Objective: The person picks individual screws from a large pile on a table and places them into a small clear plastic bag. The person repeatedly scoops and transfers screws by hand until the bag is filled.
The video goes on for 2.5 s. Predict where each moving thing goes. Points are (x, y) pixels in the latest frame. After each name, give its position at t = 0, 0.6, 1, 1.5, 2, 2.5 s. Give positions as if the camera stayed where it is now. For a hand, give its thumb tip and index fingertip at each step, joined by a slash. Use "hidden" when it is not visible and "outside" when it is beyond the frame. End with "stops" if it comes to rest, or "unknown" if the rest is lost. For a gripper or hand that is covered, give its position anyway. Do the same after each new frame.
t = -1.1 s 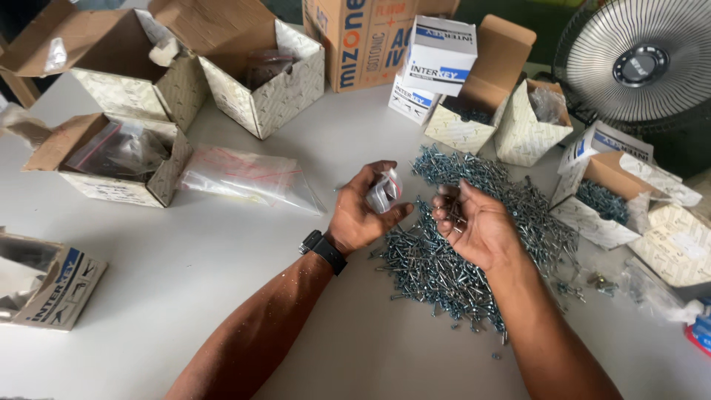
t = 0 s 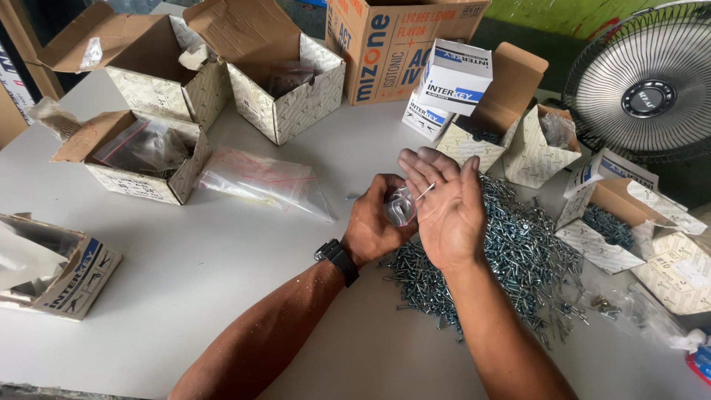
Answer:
small clear plastic bag: (400, 207) (385, 192) (388, 195) (388, 196) stops
left hand: (423, 220)/(406, 184) (411, 199)/(387, 175) (415, 205)/(399, 180) (416, 205)/(395, 183) (417, 214)/(396, 186) (417, 214)/(398, 188)
right hand: (480, 158)/(424, 148) (429, 251)/(429, 232) (434, 255)/(429, 249) (458, 231)/(455, 214) (435, 264)/(439, 249) (441, 252)/(439, 256)

